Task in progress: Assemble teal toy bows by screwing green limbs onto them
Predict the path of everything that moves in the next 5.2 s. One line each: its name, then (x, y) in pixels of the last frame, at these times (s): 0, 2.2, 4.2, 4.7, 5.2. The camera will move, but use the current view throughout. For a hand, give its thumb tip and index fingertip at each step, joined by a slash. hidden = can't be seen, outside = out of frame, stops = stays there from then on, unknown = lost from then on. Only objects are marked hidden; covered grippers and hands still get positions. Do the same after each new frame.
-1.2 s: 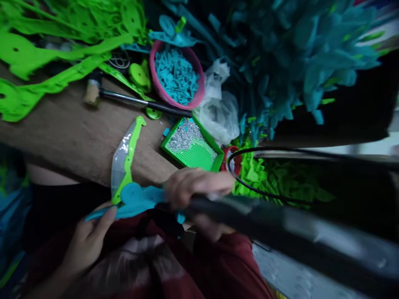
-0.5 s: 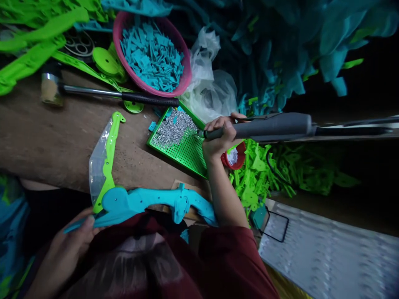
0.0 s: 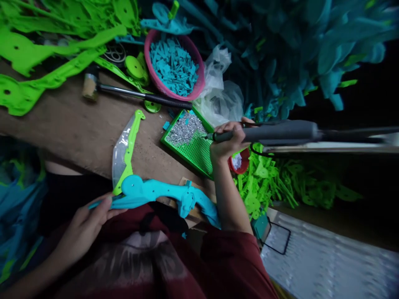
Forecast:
gray electric screwdriver: (265, 133) outside hidden hidden hidden
teal toy bow with green limbs: hidden (151, 203) (145, 197) (149, 198) (144, 197)
right hand: (242, 127)/(246, 124) outside/(147, 265) unknown

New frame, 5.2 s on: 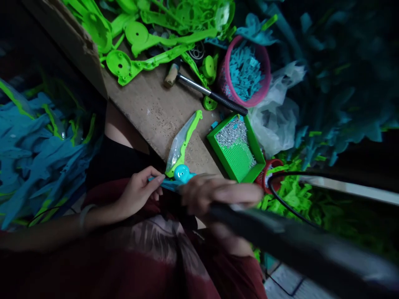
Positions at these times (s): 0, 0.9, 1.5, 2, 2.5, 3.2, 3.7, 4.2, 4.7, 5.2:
gray electric screwdriver: (287, 239) outside stops
teal toy bow with green limbs: (190, 179) (202, 201) (193, 197) (212, 192) (203, 173) (231, 197) (214, 178) (233, 198) (215, 185) (221, 185)
left hand: (167, 176)/(164, 181) (173, 195)/(165, 181) (172, 189)/(168, 179) (172, 172)/(165, 161) unknown
right hand: (224, 206)/(209, 195) (189, 171)/(183, 158) (170, 169)/(161, 159) (194, 193)/(201, 164) (237, 232)/(250, 220) (229, 240)/(235, 233) (232, 233)/(237, 223) (293, 244)/(292, 240) (303, 207)/(294, 205) (285, 178)/(275, 174)

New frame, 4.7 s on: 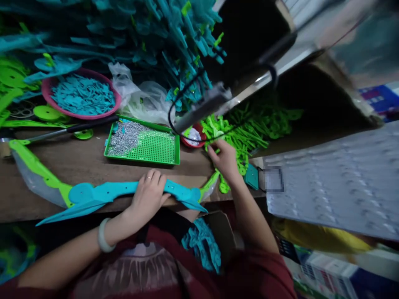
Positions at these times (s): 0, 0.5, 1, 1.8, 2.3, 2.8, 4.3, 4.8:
teal toy bow with green limbs: (150, 188) (149, 186) (147, 187) (148, 187) (148, 189) (151, 198) (152, 206) (151, 210)
small hammer with black grip: (59, 133) (59, 133) (59, 133) (59, 133) (59, 133) (59, 133) (115, 197) (153, 210)
left hand: (165, 190)/(164, 180) (167, 188)/(168, 179) (167, 191)/(163, 181) (169, 194)/(173, 185) (170, 196)/(172, 185) (149, 208)/(150, 190) (150, 215)/(159, 208) (149, 217)/(153, 205)
right hand: (208, 147)/(206, 150) (197, 134)/(193, 135) (194, 132)/(190, 130) (187, 191)/(181, 189) (183, 193)/(176, 190) (93, 167)/(91, 165) (110, 214)/(78, 209) (151, 223)/(130, 210)

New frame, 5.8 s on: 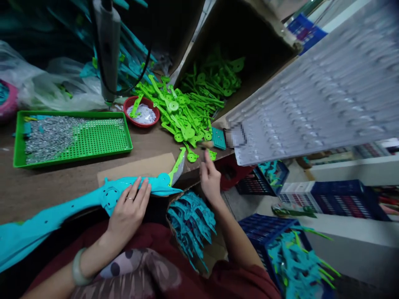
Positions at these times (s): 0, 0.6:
teal toy bow with green limbs: (115, 195) (95, 199)
small hammer with black grip: (208, 164) (172, 150)
left hand: (142, 200)/(151, 186) (121, 214)/(122, 191)
right hand: (197, 165)/(197, 154) (163, 152)/(150, 145)

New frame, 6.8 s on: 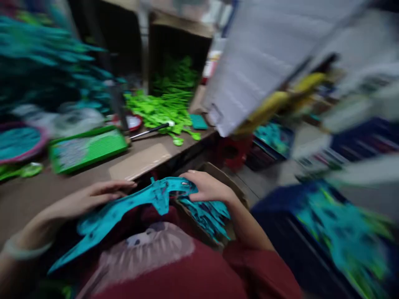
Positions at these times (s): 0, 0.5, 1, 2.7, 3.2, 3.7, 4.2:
teal bow half-shell with wires: (159, 194) (88, 185) (96, 179) (98, 193) (94, 185) (91, 179) (86, 181)
left hand: (121, 196)/(135, 185) (51, 209)/(63, 192) (59, 229)/(53, 222) (58, 199)/(53, 209) unknown
right hand: (189, 196)/(178, 182) (122, 174)/(113, 168) (124, 172)/(113, 163) (159, 129)/(154, 126) (167, 130)/(166, 128) (185, 137)/(184, 130) (183, 128)/(183, 120)

